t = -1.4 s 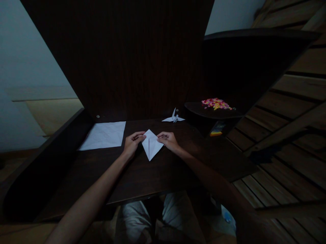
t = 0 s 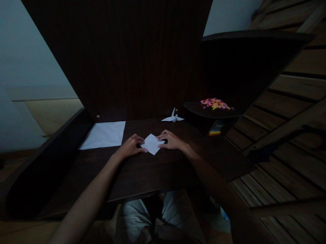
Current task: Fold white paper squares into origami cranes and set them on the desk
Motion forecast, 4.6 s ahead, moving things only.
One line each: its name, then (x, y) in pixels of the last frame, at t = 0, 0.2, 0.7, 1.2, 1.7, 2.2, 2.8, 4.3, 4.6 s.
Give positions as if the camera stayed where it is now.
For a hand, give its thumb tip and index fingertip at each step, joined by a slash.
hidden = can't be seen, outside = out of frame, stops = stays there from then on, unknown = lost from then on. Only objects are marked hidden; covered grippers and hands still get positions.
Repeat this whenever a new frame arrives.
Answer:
left hand: (147, 151)/(146, 145) (147, 150)/(146, 145) (145, 144)/(148, 144) (144, 145)/(148, 135) (145, 141)/(146, 134) (144, 141)/(145, 134) (140, 142)/(144, 135) (146, 143)/(146, 135) (147, 143)/(146, 134)
right hand: (159, 147)/(156, 142) (159, 151)/(156, 143) (159, 149)/(155, 142) (157, 143)/(154, 139) (155, 139)/(155, 132) (156, 142)/(152, 140) stops

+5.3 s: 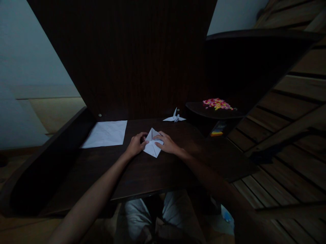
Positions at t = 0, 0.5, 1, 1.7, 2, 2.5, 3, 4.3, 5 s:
left hand: (147, 142)/(148, 136) (147, 142)/(150, 141) (153, 147)/(151, 137) (152, 146)/(153, 142) (153, 148)/(154, 142) (153, 149)/(155, 140) (153, 149)/(156, 142) (153, 148)/(150, 138) (156, 152)/(155, 145)
right hand: (156, 143)/(152, 140) (159, 141)/(155, 140) (162, 137)/(160, 132) (159, 141)/(157, 137) (160, 142)/(157, 139) (160, 141)/(156, 138) (159, 142)/(156, 140) (156, 142)/(154, 138) (156, 137)/(156, 138)

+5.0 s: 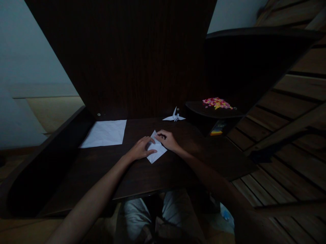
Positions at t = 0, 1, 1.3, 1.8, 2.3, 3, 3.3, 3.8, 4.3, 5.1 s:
folded white paper square: (155, 147) (155, 147) (155, 145) (151, 138) (150, 139) (153, 142) (153, 140) (153, 132) (151, 129) (151, 136)
left hand: (156, 152)/(154, 145) (156, 155)/(155, 139) (153, 154)/(155, 139) (141, 145)/(150, 139) (149, 150)/(151, 137) (147, 151)/(153, 132) (146, 146)/(152, 131) (145, 140)/(149, 131) (144, 137)/(144, 129) (146, 136)/(143, 130)
right hand: (155, 137)/(155, 138) (157, 139)/(153, 133) (158, 139)/(153, 135) (159, 140)/(156, 135) (157, 140)/(153, 138) (159, 134)/(156, 136) (159, 134)/(156, 135) (164, 130)/(161, 125) (158, 132)/(159, 130) (158, 135)/(159, 131)

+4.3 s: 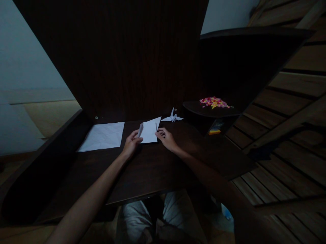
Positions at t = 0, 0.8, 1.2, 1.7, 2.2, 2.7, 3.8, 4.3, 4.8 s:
folded white paper square: (149, 131) (149, 138) (151, 142) stops
left hand: (143, 139)/(142, 130) (144, 138)/(142, 131) (146, 146)/(147, 142) (148, 157)/(150, 143) (148, 153)/(148, 145) (146, 151)/(147, 145) (144, 144)/(147, 136) (144, 141)/(144, 135) (144, 140)/(145, 135)
right hand: (156, 133)/(157, 132) (156, 136)/(157, 132) (157, 140)/(156, 140) (157, 143)/(150, 140) (157, 152)/(149, 140) (156, 150)/(149, 140) (155, 150)/(150, 136) (153, 148)/(152, 133) (153, 150)/(149, 143)

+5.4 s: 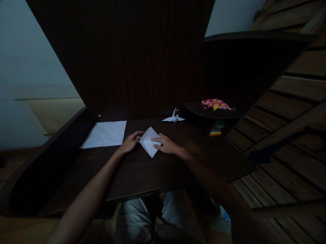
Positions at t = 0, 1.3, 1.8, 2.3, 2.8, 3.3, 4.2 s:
left hand: (138, 141)/(144, 133) (146, 142)/(145, 134) (148, 144)/(146, 140) (152, 147)/(151, 140) (152, 148)/(152, 141) (152, 148)/(152, 142) (153, 153)/(152, 141)
right hand: (153, 146)/(150, 140) (153, 148)/(150, 140) (153, 148)/(150, 140) (154, 146)/(151, 140) (161, 139)/(157, 128) (157, 141)/(155, 132) (155, 140)/(156, 138)

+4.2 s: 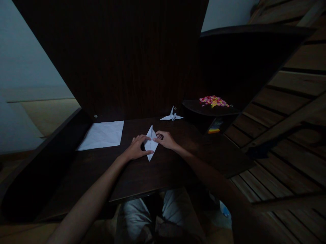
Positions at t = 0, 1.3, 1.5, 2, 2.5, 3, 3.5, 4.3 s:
left hand: (152, 152)/(150, 141) (155, 155)/(156, 143) (155, 156)/(155, 145) (155, 156)/(155, 145) (155, 155)/(154, 143) (155, 153)/(153, 142) (145, 142)/(145, 139) (146, 145)/(148, 145)
right hand: (153, 140)/(154, 138) (156, 135)/(155, 133) (156, 133)/(155, 134) (157, 130)/(157, 132) (156, 133)/(157, 137) (156, 134)/(155, 132) (155, 141)/(154, 141) (155, 145)/(153, 143)

